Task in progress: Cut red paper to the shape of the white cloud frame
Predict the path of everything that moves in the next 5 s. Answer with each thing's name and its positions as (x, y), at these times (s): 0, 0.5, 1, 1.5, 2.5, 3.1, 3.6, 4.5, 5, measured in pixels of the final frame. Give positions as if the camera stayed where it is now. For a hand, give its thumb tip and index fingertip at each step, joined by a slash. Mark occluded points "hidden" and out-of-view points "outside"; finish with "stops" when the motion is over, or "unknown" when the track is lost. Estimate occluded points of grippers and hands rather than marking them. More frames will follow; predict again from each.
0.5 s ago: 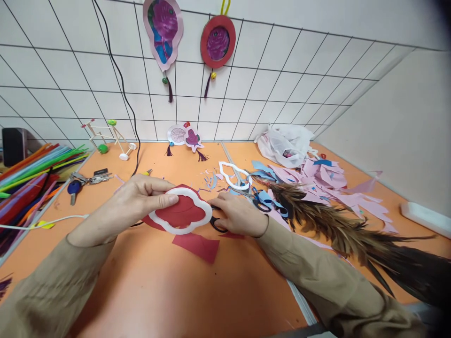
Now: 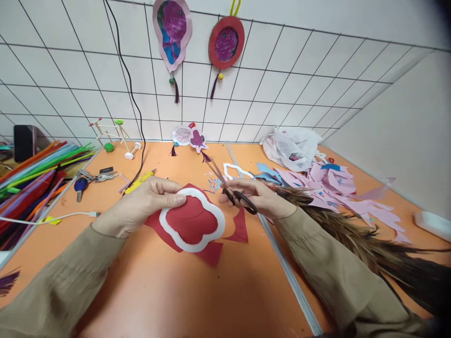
white cloud-shaped frame: (192, 220) (195, 222) (195, 221) (193, 213) (190, 211) (189, 211) (187, 212) (186, 215) (185, 218)
black-handled scissors: (229, 191) (227, 212) (228, 207) (227, 214) (223, 209) (222, 207) (223, 205) (228, 207) (231, 208)
left hand: (191, 197)/(193, 208) (195, 202)/(199, 208) (192, 197)/(194, 205) (192, 194)/(198, 198) (193, 194)/(195, 202) (191, 195)/(191, 205) (191, 196)/(189, 208) (193, 202)/(194, 209) (195, 206)/(197, 213)
right hand: (232, 204)/(219, 190) (238, 229)/(222, 224) (240, 223)/(218, 217) (233, 231)/(215, 223) (219, 224)/(210, 209) (218, 225)/(208, 204) (220, 221)/(212, 206) (226, 215)/(225, 213) (230, 213)/(228, 212)

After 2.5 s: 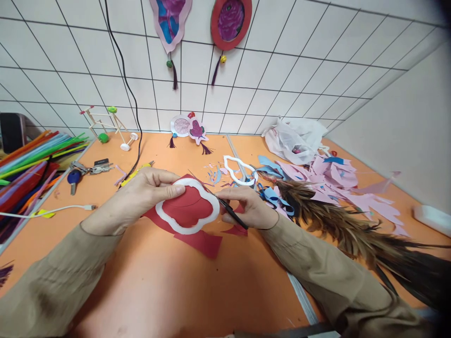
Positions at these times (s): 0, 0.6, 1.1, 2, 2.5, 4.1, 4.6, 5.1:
white cloud-shaped frame: (187, 206) (186, 206) (185, 206) (183, 210) (182, 213) (183, 218) (181, 221) (179, 220)
large red paper sheet: (183, 206) (181, 206) (181, 207) (180, 210) (180, 214) (181, 220) (180, 224) (175, 221)
black-handled scissors: (223, 203) (221, 201) (222, 200) (227, 202) (230, 203) (228, 207) (228, 209) (230, 195)
left hand: (191, 188)/(193, 196) (189, 188)/(189, 200) (189, 190)/(187, 203) (192, 196)/(193, 203) (193, 201)/(196, 208) (192, 209)/(192, 218) (191, 214)/(184, 222) (189, 208)/(179, 222)
right hand: (218, 219)/(209, 203) (217, 219)/(207, 198) (219, 216)/(212, 200) (226, 210)/(224, 207) (231, 208)/(228, 206) (235, 207)/(226, 206) (243, 203)/(230, 205) (237, 198)/(229, 199)

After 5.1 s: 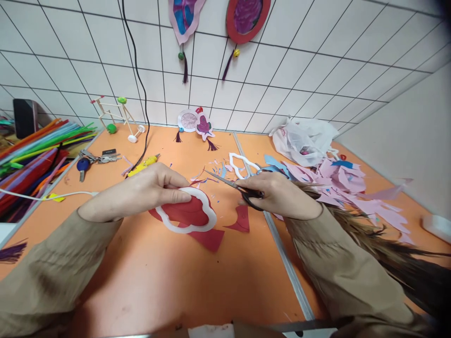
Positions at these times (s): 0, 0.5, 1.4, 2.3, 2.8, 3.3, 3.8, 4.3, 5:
white cloud-shaped frame: (186, 209) (187, 207) (189, 212) (199, 214) (207, 195) (203, 194) (200, 195) (191, 192) (186, 193)
large red paper sheet: (182, 210) (182, 206) (185, 213) (193, 215) (198, 193) (196, 193) (194, 194) (185, 190) (180, 189)
black-handled scissors: (238, 188) (226, 187) (230, 218) (230, 218) (230, 218) (230, 218) (230, 218) (230, 218) (230, 208)
left hand: (197, 199)/(185, 211) (192, 189)/(188, 199) (198, 198)/(199, 209) (190, 212)/(192, 209) (192, 179)/(199, 176) (199, 177)/(202, 174) (200, 178)/(200, 172) (195, 173)/(194, 172) (186, 168)/(185, 168)
right hand: (242, 194)/(234, 194) (227, 198)/(224, 183) (226, 198)/(222, 196) (215, 198)/(218, 204) (225, 181)/(230, 183) (220, 180)/(225, 184) (217, 182)/(222, 185) (225, 189)/(220, 187) (227, 209)/(222, 208)

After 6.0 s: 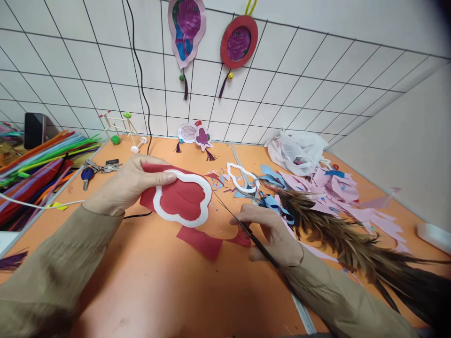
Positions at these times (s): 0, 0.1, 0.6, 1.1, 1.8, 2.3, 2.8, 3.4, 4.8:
white cloud-shaped frame: (182, 197) (181, 197) (187, 206) (188, 208) (187, 207) (186, 207) (184, 209) (182, 210) (178, 217)
large red paper sheet: (177, 194) (176, 194) (181, 203) (182, 204) (181, 205) (181, 205) (180, 206) (178, 208) (175, 214)
black-handled scissors: (242, 225) (241, 224) (235, 217) (232, 216) (231, 213) (231, 213) (231, 214) (233, 216) (233, 220)
left hand: (176, 176)/(179, 173) (175, 175)/(178, 171) (190, 186)/(191, 187) (190, 189)/(192, 188) (191, 188)/(192, 189) (191, 188)/(191, 189) (191, 191)/(192, 192) (190, 195)/(193, 195) (187, 202)/(191, 204)
right hand: (247, 260)/(231, 226) (245, 255)/(230, 225) (231, 240)/(221, 218) (228, 239)/(219, 216) (222, 235)/(222, 213) (225, 236)/(224, 213) (228, 234)/(226, 214) (231, 233)/(231, 221) (236, 227)/(236, 223)

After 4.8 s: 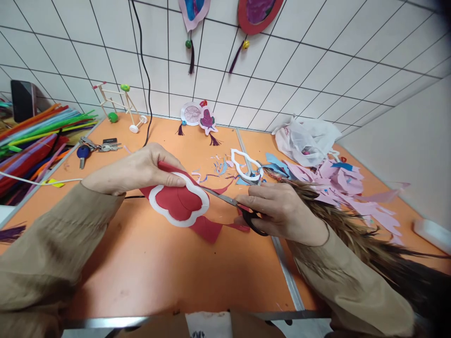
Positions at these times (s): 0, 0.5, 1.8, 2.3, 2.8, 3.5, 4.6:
white cloud-shaped frame: (179, 199) (179, 201) (179, 201) (181, 202) (180, 194) (182, 183) (180, 182)
large red paper sheet: (176, 196) (176, 198) (176, 198) (178, 200) (175, 191) (177, 180) (175, 179)
left hand: (190, 184)/(193, 187) (189, 185)/(192, 187) (187, 187)/(191, 187) (189, 187)/(193, 187) (185, 174)/(190, 169) (184, 160)/(184, 160) (179, 156)/(179, 157)
right hand: (239, 212)/(239, 209) (236, 223)/(238, 214) (238, 217)/(244, 218) (234, 224)/(231, 210) (237, 227)/(231, 206) (235, 230)/(231, 208) (253, 235)/(234, 210)

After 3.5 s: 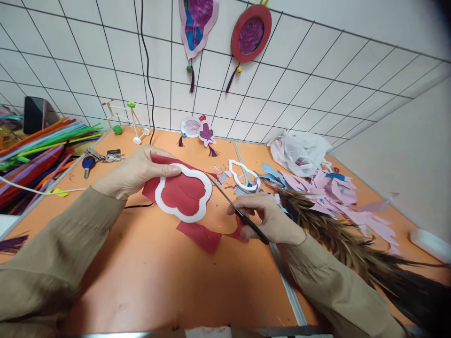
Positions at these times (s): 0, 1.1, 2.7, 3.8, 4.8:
white cloud-shaped frame: (183, 192) (182, 192) (185, 205) stops
large red paper sheet: (179, 190) (177, 189) (184, 198) stops
black-handled scissors: (237, 211) (242, 212) hidden (249, 218) (244, 214)
left hand: (186, 171)/(186, 171) (181, 168)/(181, 168) (197, 187)/(204, 188) (203, 191)/(203, 191) (201, 188)/(204, 190)
right hand: (233, 238)/(229, 217) (250, 243)/(232, 218) unknown

